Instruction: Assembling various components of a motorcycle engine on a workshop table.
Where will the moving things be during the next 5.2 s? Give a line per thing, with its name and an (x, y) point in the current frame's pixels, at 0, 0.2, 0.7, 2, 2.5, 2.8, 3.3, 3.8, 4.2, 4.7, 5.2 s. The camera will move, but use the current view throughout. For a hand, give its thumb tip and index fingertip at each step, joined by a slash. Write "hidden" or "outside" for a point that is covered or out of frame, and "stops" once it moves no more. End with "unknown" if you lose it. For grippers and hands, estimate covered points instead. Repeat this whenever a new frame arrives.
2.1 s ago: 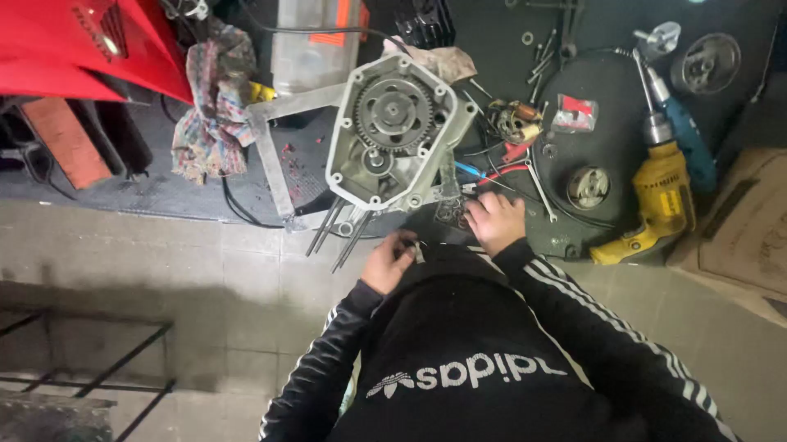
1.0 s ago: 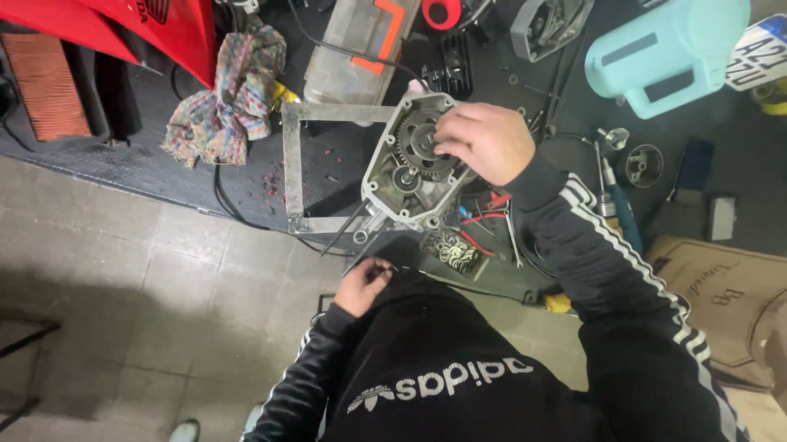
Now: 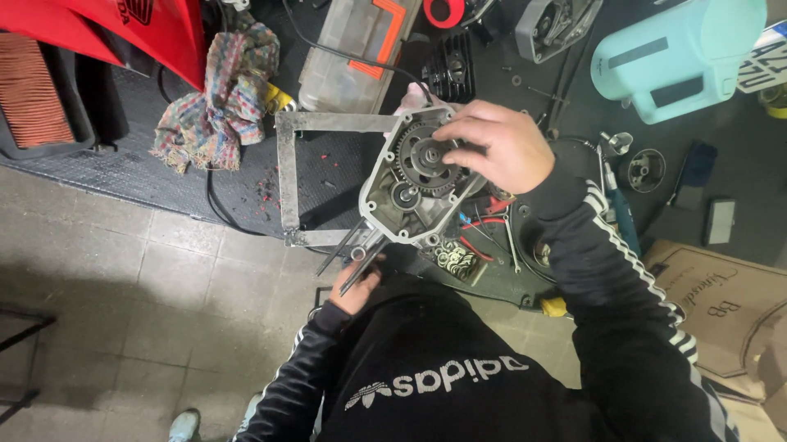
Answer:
red-handled pliers: (473, 235) (473, 235) (473, 235) (461, 224) (488, 247) (481, 307) (549, 244) (571, 112) (534, 108) (517, 127) (510, 133)
small dark circlip: hidden hidden hidden hidden (442, 287) (444, 253) (448, 193) (452, 128) stops
left hand: (377, 277)/(381, 261) (372, 285)/(384, 265) (330, 320)/(323, 318) (358, 236)/(351, 228) (431, 300)/(430, 293) (461, 305)/(464, 302) (457, 233)/(458, 226) (436, 126)/(443, 118) stops
right hand: (447, 161)/(440, 135) (456, 164)/(451, 129) (558, 193)/(554, 188) (467, 239)/(474, 234) (506, 257)/(503, 250) (518, 325)/(510, 309) (622, 229)/(587, 150) (649, 143)/outside (583, 135)/outside (539, 152)/(523, 15) (520, 182)/(518, 23)

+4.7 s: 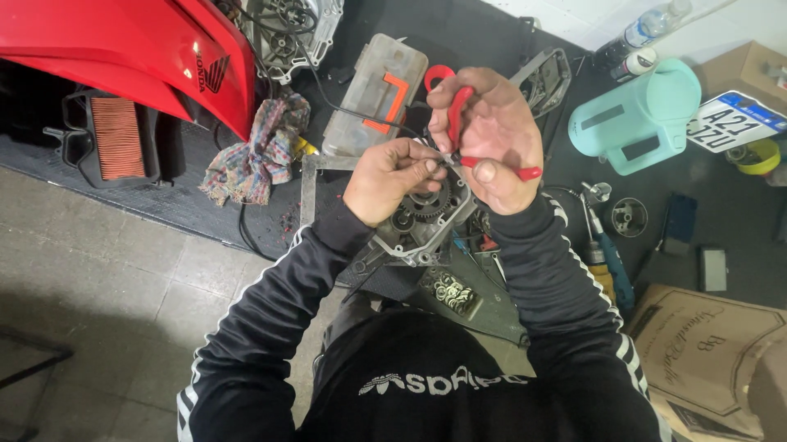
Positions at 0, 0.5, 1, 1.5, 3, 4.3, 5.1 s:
red-handled pliers: (470, 147) (462, 150) (455, 140) (451, 140) (479, 148) (563, 284) (612, 283)
small dark circlip: (441, 160) (438, 160) (425, 183) (426, 185) hidden hidden hidden
left hand: (429, 162)/(436, 160) (428, 159)/(435, 158) (411, 203)/(417, 186) (412, 207)/(423, 193) (416, 212)/(427, 193) (329, 236)/(337, 231) (489, 388)/(496, 374)
right hand: (486, 164)/(472, 75) (475, 187)/(470, 81) (454, 159)/(462, 91) (449, 157)/(464, 95) (492, 164)/(493, 92) (554, 289)/(558, 272) (567, 293)/(577, 285)

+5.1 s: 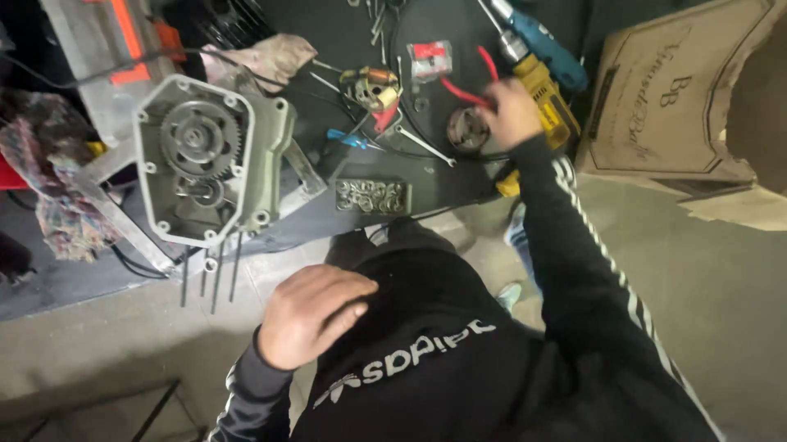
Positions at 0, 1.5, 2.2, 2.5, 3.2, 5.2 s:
stator plate with copper coils: (374, 88) (374, 88) (374, 88) (374, 88) outside hidden
left hand: (364, 306)/(366, 288) (317, 316)/(307, 326) (323, 305)/(312, 308) (329, 298)/(318, 301) (332, 299)/(317, 304) (160, 346)/(166, 346)
right hand: (478, 111)/(485, 95) (385, 12)/outside outside (432, 32)/(435, 19) (488, 27)/outside unknown

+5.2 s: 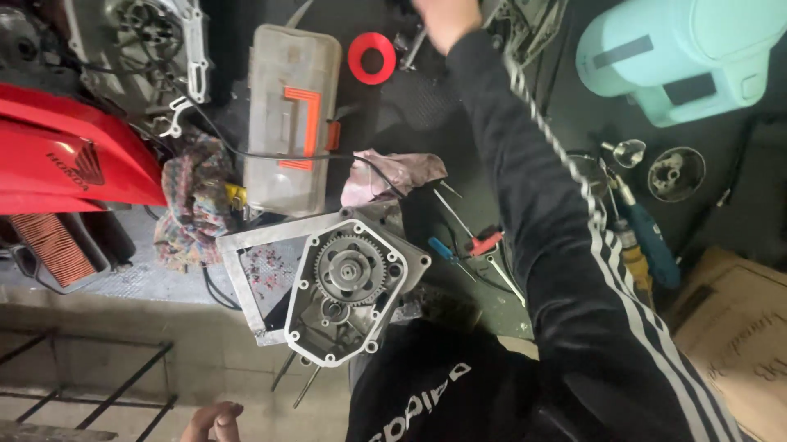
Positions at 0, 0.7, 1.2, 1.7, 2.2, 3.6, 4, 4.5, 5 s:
pink rag: (391, 174) (446, 44) outside outside stops
clear toolbox with orange handle: (293, 120) (293, 120) (293, 120) (227, 98) (244, 136) stops
silver clutch shoe assembly: (554, 278) (554, 278) (554, 278) (554, 278) (554, 278) (554, 278) (554, 278) (554, 258) (568, 260)
left hand: (222, 412)/(224, 408) (225, 392)/(232, 392) (239, 389)/(245, 389) (236, 360)/(244, 356) (221, 355)/(218, 332) (137, 294)/(154, 284) (122, 302)/(129, 291) (153, 300)/(146, 288) (160, 309)/(183, 299)

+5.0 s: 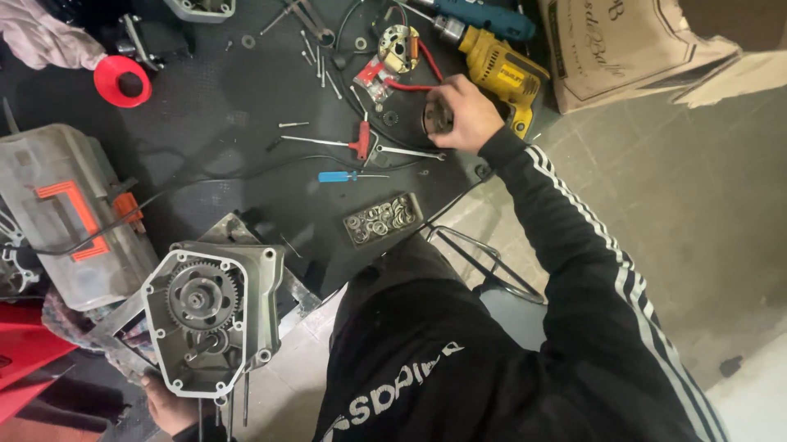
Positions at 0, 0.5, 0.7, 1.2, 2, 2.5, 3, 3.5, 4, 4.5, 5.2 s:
silver clutch shoe assembly: (438, 115) (490, 97) (479, 149) (458, 173) stops
dark round clutch drum: (434, 122) (434, 122) (434, 122) (434, 122) (434, 122) (434, 122) (434, 122) (435, 116) (406, 108) (233, 102) (243, 95)
bright metal washer: hidden hidden hidden hidden (441, 124) (393, 112) (318, 120) stops
left hand: (142, 380)/(165, 361) (148, 390)/(167, 376) (148, 391)/(166, 371) (149, 386)/(165, 369) (159, 375)/(177, 356) (155, 379)/(172, 361) (159, 367)/(173, 349) (164, 366)/(181, 347) (162, 371)/(180, 353) (164, 354)/(172, 351) (164, 370)/(183, 349)
right hand: (435, 140)/(432, 98) (487, 112)/(490, 75) (467, 166)/(484, 134) (443, 150)/(457, 131) (446, 127)/(457, 120) (407, 108)/(403, 99) (354, 115)/(350, 100) (436, 136)/(439, 86) (432, 97)/(387, 93) (250, 144)/(222, 80) (416, 121)/(414, 109)

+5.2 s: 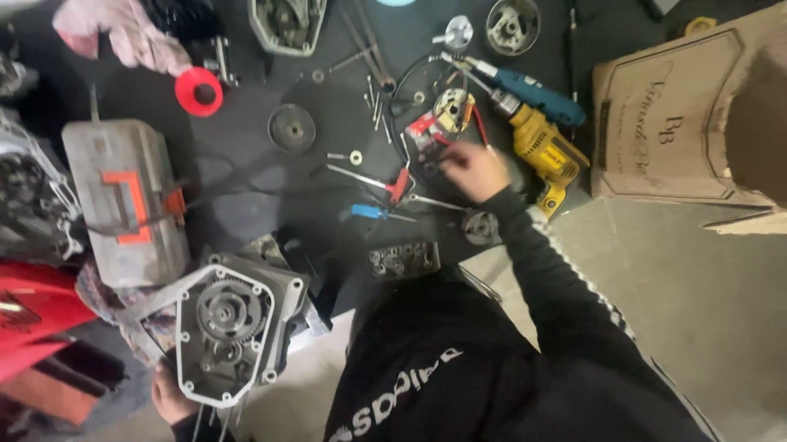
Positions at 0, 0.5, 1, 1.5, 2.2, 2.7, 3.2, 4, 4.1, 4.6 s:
stator plate with copper coils: (454, 109) (454, 109) (454, 109) (477, 124) (486, 147) (491, 162) hidden hidden hidden hidden
small red and clear parts bag: (423, 131) (423, 131) (423, 131) (423, 131) (426, 127) (509, 71) (469, 91) stops
small steel spacer ring: hidden hidden hidden hidden hidden (421, 136) (361, 197) (226, 335) (230, 335) (232, 326)
left hand: (156, 369)/(177, 351) (157, 375)/(175, 355) (164, 371)/(183, 350) (161, 375)/(181, 356) (165, 366)/(183, 348) (173, 367)/(190, 348) (193, 348)/(197, 333) (186, 323)/(203, 318) (187, 324)/(203, 319) (189, 320)/(200, 312)
right hand: (440, 171)/(439, 160) (449, 176)/(452, 164) (444, 177)/(448, 156) (469, 147)/(473, 107) (427, 136)/(424, 117) (516, 66)/(526, 63) (425, 132)/(428, 114) (226, 347)/(205, 346) (231, 346)/(210, 347) (236, 342)/(214, 341)

